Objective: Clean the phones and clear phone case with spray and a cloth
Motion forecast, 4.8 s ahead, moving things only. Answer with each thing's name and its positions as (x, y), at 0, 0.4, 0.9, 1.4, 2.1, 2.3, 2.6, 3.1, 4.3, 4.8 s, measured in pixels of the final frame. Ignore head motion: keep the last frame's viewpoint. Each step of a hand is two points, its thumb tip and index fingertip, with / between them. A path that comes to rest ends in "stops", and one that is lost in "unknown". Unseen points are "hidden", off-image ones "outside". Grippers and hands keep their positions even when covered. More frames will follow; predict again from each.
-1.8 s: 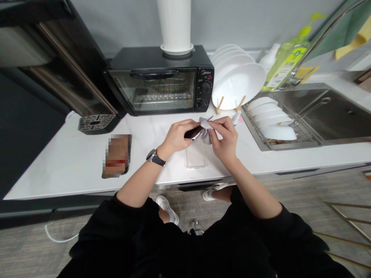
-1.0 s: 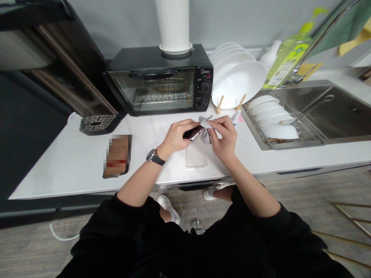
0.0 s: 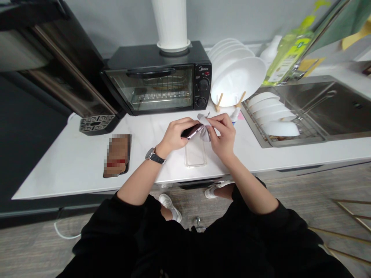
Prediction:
purple smartphone: (191, 131) (192, 131) (186, 133) (188, 133) (190, 133) (185, 135) (198, 127) (191, 133) (198, 129) (191, 132)
grey cleaning cloth: (205, 125) (204, 124) (193, 129) (197, 127) (202, 128) (194, 130) (187, 133) (203, 127) (186, 134) (204, 127)
right hand: (207, 126)/(200, 121) (207, 127)/(201, 123) (198, 136)/(190, 131) (200, 132)/(194, 127) (206, 128)/(200, 123) (199, 136)/(191, 130) (195, 141)/(185, 136) (205, 128)/(199, 123) (194, 142)/(184, 138) (207, 129)/(200, 123)

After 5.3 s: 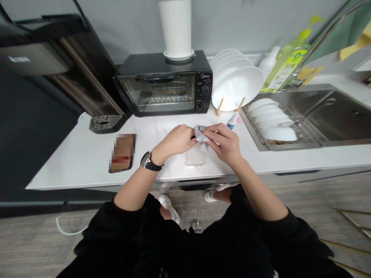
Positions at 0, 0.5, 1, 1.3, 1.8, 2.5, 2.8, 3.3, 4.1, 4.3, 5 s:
purple smartphone: (194, 138) (189, 147) (195, 145) (188, 152) (194, 145) (195, 144) (195, 144) (184, 156) (188, 152) (193, 144) (188, 152)
grey cleaning cloth: (201, 135) (206, 134) (180, 151) (202, 136) (178, 151) (181, 150) (180, 151) (190, 143) (201, 134) (182, 149) (199, 135)
left hand: (200, 139)/(196, 141) (185, 153)/(183, 151) (183, 156)/(182, 164) (187, 156)/(187, 153) (182, 157)/(180, 167) (184, 157)/(183, 163) (184, 157)/(183, 163) (185, 157)/(185, 157) (187, 157)/(187, 153) (184, 157)/(184, 161) (187, 157)/(186, 154)
right hand: (204, 140)/(199, 135) (208, 138)/(206, 137) (187, 160)/(175, 154) (209, 140)/(199, 134) (185, 164)/(173, 154) (190, 157)/(179, 148) (190, 158)/(179, 149) (195, 152)/(185, 141) (207, 140)/(197, 130) (191, 156)/(180, 144) (209, 141)/(198, 128)

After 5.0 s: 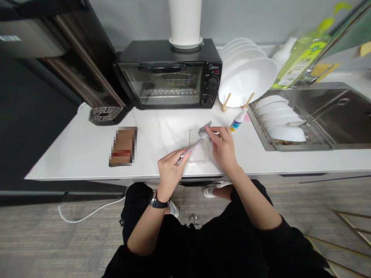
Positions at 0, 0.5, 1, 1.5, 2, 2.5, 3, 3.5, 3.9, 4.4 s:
purple smartphone: (191, 148) (197, 142) (191, 150) (199, 141) (188, 153) (188, 153) (189, 152) (187, 154) (189, 152) (186, 154)
grey cleaning cloth: (204, 131) (178, 151) (200, 135) (183, 149) (194, 142) (196, 141) (201, 138) (193, 145) (198, 140) (192, 145)
left hand: (191, 154)/(190, 151) (185, 154)/(183, 164) (190, 154)/(190, 151) (187, 155)/(185, 163) (190, 154)/(190, 154) (190, 154)/(190, 154) (191, 154)/(191, 152) (190, 154)/(189, 155) stops
right hand: (215, 138)/(204, 124) (191, 159)/(180, 147) (211, 141)/(199, 127) (198, 152)/(187, 140) (205, 146)/(195, 131) (208, 144)/(196, 130) (211, 142)/(200, 128) (203, 147)/(192, 134) (207, 142)/(196, 129) (202, 147)/(192, 134)

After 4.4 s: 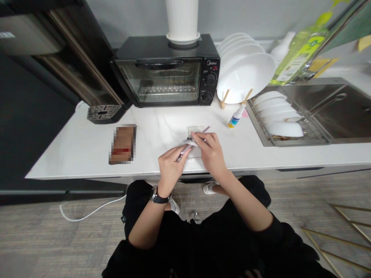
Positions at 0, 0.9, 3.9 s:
purple smartphone: (185, 151) (197, 135) (197, 139)
grey cleaning cloth: (191, 141) (217, 126) (204, 132)
left hand: (189, 151)/(189, 151) (206, 132)/(204, 129) (205, 135)/(200, 145)
right hand: (201, 144)/(191, 130) (227, 127)/(219, 118) (212, 130)/(198, 120)

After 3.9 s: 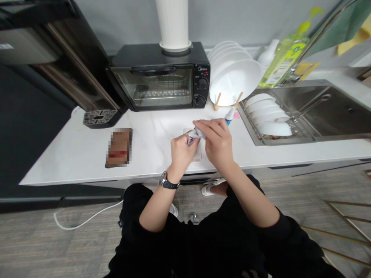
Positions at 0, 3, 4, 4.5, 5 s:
grey cleaning cloth: (196, 134) (185, 142) (184, 143) (198, 132) (184, 141)
right hand: (203, 132)/(189, 123) (193, 138)/(178, 132) (191, 138)/(177, 130) (204, 130)/(191, 121) (193, 137)/(179, 130)

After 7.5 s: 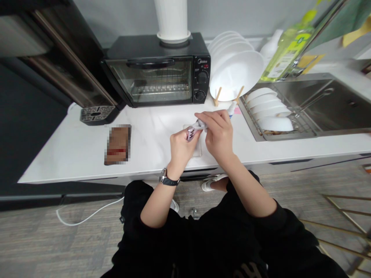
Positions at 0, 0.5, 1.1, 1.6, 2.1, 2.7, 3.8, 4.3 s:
purple smartphone: (191, 134) (191, 135) (190, 135) hidden hidden (201, 133) (197, 137) (188, 146)
grey cleaning cloth: (199, 126) (182, 136) (196, 127) (183, 136) (184, 139) (225, 125) (175, 154) (204, 135)
right hand: (205, 123)/(191, 116) (188, 133)/(176, 126) (203, 124)/(188, 118) (189, 131)/(178, 126) (191, 132)/(178, 129) (220, 126)/(213, 120) (184, 155)/(170, 149) (209, 134)/(197, 127)

